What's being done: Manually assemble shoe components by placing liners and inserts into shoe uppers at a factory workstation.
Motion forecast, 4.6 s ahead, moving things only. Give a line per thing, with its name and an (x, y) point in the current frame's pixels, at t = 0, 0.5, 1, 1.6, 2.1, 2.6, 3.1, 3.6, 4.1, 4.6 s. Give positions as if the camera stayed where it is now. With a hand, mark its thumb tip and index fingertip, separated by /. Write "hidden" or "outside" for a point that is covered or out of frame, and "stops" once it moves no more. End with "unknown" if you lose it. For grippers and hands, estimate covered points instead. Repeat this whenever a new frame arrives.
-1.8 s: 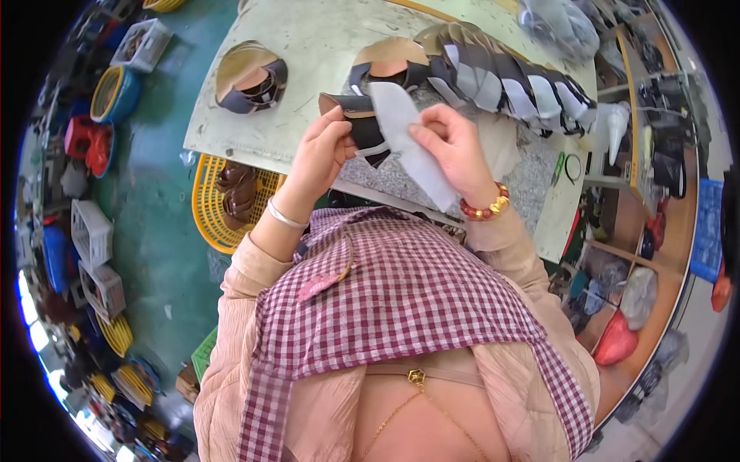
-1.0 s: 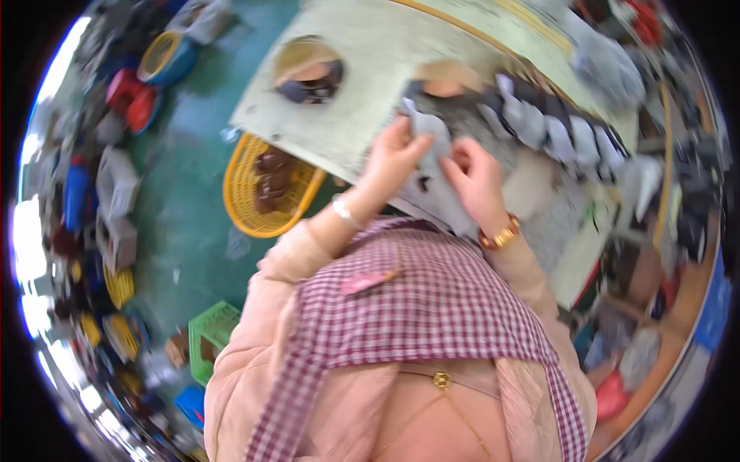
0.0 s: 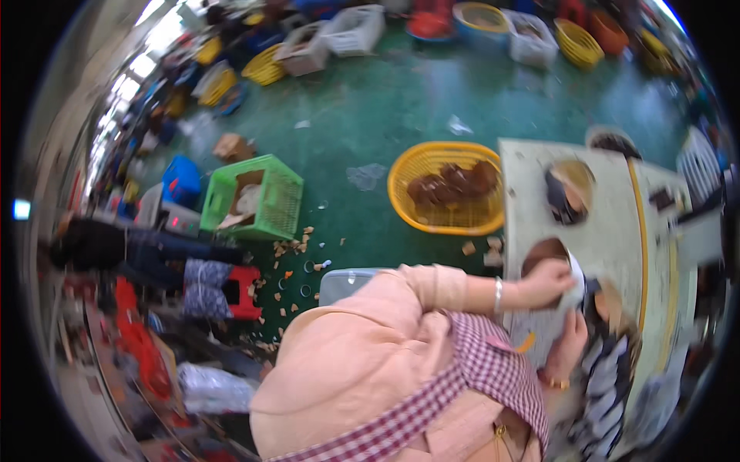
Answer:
black and tan shoe upper: (548, 263) (559, 281) (540, 286) (558, 287) (555, 296) (602, 269) (597, 295) (605, 280) stops
white adhesive liner: (572, 291) (559, 290) (555, 277) (561, 287) (560, 290) (596, 279) (574, 282) (586, 281) stops
left hand: (574, 279)/(562, 284) (564, 270)/(568, 274) (563, 272)/(560, 272) (551, 291)/(545, 287) (554, 287)/(545, 288) (602, 249)/(603, 257) (553, 276)/(553, 274) (528, 274)/(529, 273) (538, 311)/(539, 309) (537, 320)/(539, 319)
right hand: (572, 309)/(564, 312) (563, 301)/(556, 311) (560, 301)/(552, 303) (579, 284)/(570, 272) (569, 287)/(563, 284) (599, 283)/(600, 293) (567, 313)/(577, 299) (578, 341)/(589, 336) (564, 397)/(567, 406) (566, 403)/(561, 410)

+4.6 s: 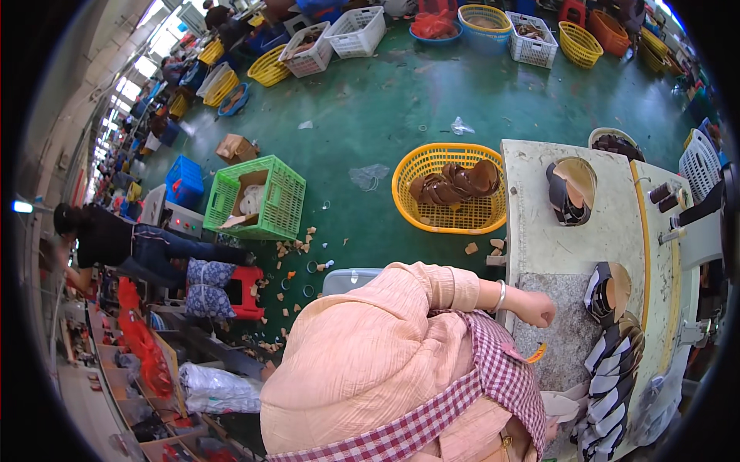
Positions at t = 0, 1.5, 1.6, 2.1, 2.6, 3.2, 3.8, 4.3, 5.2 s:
white adhesive liner: hidden (578, 346) (577, 345) (568, 376) (566, 367) (589, 315) (569, 371) (556, 374) (589, 362)
black and tan shoe upper: (571, 189) (571, 189) (571, 189) (571, 189) (571, 189) (571, 189) (571, 189) (603, 208) (603, 306)
tan backing paper: hidden hidden hidden (547, 387) (567, 375) (500, 426) hidden hidden hidden
left hand: (540, 326)/(542, 325) (562, 362)/(571, 372) (562, 362)/(570, 372) (559, 367)/(569, 371) (567, 357)/(569, 360) (582, 296)/(591, 296) (552, 202)/(550, 195) (606, 191)/(605, 192) (620, 297)/(622, 303)
right hand: (563, 413)/(557, 420) (566, 380)/(564, 371) (563, 379)/(562, 370) (565, 380)/(567, 372) (564, 378)/(564, 375) (522, 417)/(517, 416) (572, 375)/(578, 371) (559, 379)/(567, 376) (595, 365)/(599, 362)

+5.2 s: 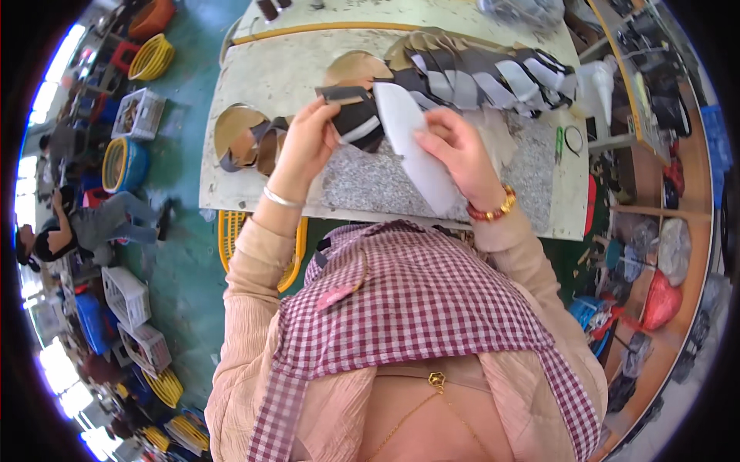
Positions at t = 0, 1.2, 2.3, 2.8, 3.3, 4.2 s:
white adhesive liner: (413, 146) (412, 173) (408, 165) (399, 165) (391, 166) (360, 92)
black and tan shoe upper: (353, 113) (383, 139) (413, 165) (409, 169) (397, 171) (362, 76)
left hand: (334, 100)/(344, 94) (390, 138)/(394, 131) (396, 145)/(407, 145) (408, 178)/(408, 170) (374, 167)/(385, 161) (351, 185)/(359, 179)
right hand: (419, 136)/(418, 126) (415, 166)/(419, 163) (416, 175)/(429, 184) (427, 150)/(414, 155) (401, 155)/(391, 150) (408, 130)/(411, 113)

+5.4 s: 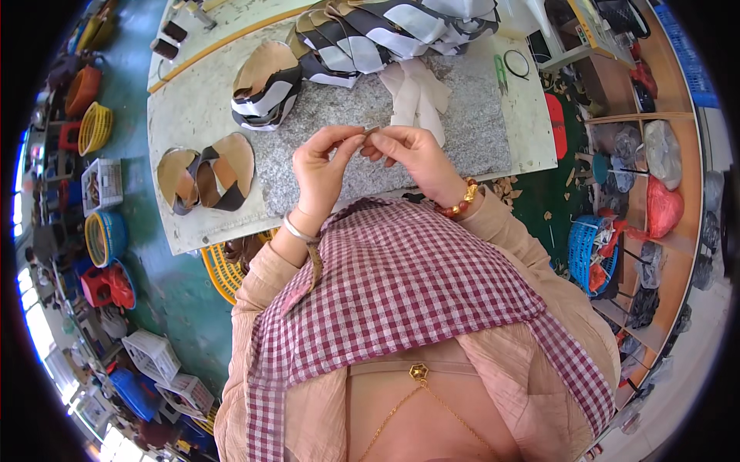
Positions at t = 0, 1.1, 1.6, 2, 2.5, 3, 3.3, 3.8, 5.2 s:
white adhesive liner: (370, 135) (375, 155) (250, 126) (335, 150) (372, 165) (357, 168) (353, 163) (303, 154) (332, 158)
tan backing paper: hidden hidden hidden hidden (376, 187) (370, 161) (369, 162) (445, 205) hidden
left hand: (353, 145)/(358, 135) (366, 169)/(371, 156) (257, 141)/(252, 130) (347, 167)/(362, 152) (359, 173)/(369, 156) (353, 176)/(354, 167) (340, 167)/(346, 159) (252, 158)/(257, 155) (323, 229)/(326, 209)
right hand: (382, 132)/(371, 148) (386, 156)/(381, 160) (432, 133)/(438, 127) (374, 159)/(362, 155) (380, 164)/(370, 159) (368, 177)/(364, 178) (377, 160)/(371, 163) (448, 181)/(446, 182) (327, 146)/(328, 135)

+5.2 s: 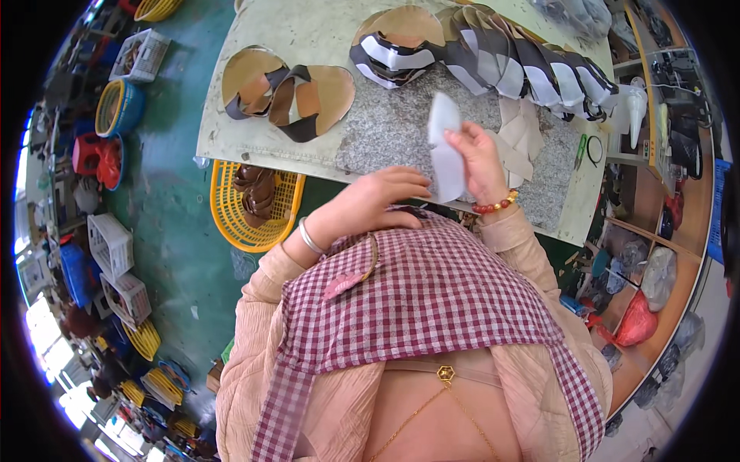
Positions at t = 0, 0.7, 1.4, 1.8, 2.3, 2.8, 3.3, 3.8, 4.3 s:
white adhesive liner: (445, 148) (464, 171) (454, 149) (444, 153) (443, 156) (434, 170) (435, 136) (440, 141) (419, 131)
black and tan shoe upper: (312, 102) (321, 96) (416, 137) (426, 156) (425, 160) (415, 141) (417, 141) (427, 141) (428, 145)
left hand: (417, 209)/(430, 192) (301, 82)/(307, 76) (401, 111)/(416, 108) (423, 92)/(452, 116) (422, 100)/(448, 125) (434, 134)/(440, 132) (422, 133)/(433, 142) (443, 132)/(451, 133) (436, 132)/(435, 117)
right hand: (449, 136)/(450, 126) (464, 166)/(469, 150) (460, 138)/(466, 132) (455, 146)/(460, 139) (450, 154)/(457, 144) (446, 158)/(455, 152) (470, 156)/(481, 158) (466, 166)/(461, 173) (446, 177)/(444, 188)

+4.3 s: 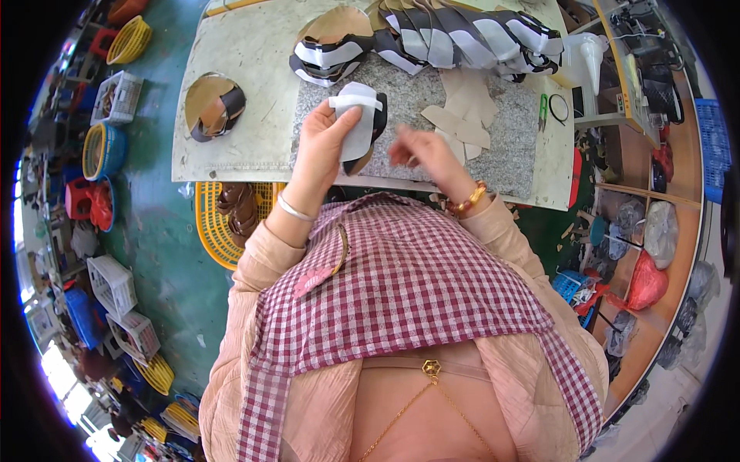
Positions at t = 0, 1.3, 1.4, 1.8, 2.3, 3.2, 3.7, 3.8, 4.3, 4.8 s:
white adhesive liner: (356, 119) (313, 5) (310, 14) (329, 68) stops
black and tan shoe upper: (365, 129) outside outside (331, 42) stops
white adhesive liner: (456, 126) (456, 126) (456, 126) (442, 121) (448, 120) (432, 128) (415, 133) (416, 135) (392, 120) (360, 112)
tan backing paper: hidden hidden hidden hidden hidden hidden (423, 131) (423, 132) (440, 147) hidden
left hand: (356, 111)/(354, 99) (316, 146)/(322, 141) (321, 153)/(327, 148) (338, 157)/(343, 153) (400, 153)/(408, 144) (416, 131)/(429, 120) (408, 140)/(412, 129) (411, 139)/(414, 131) (355, 103)/(362, 98) (366, 149)/(377, 131)
right hand: (385, 155)/(388, 167) (292, 7)/(313, 5) (313, 19)/(319, 9) (437, 112)/(443, 102) (472, 135)/(474, 141) (442, 135)/(429, 129) (427, 141)/(421, 138) (425, 142)/(420, 142) (461, 157)/(461, 161) (411, 131)/(401, 130)

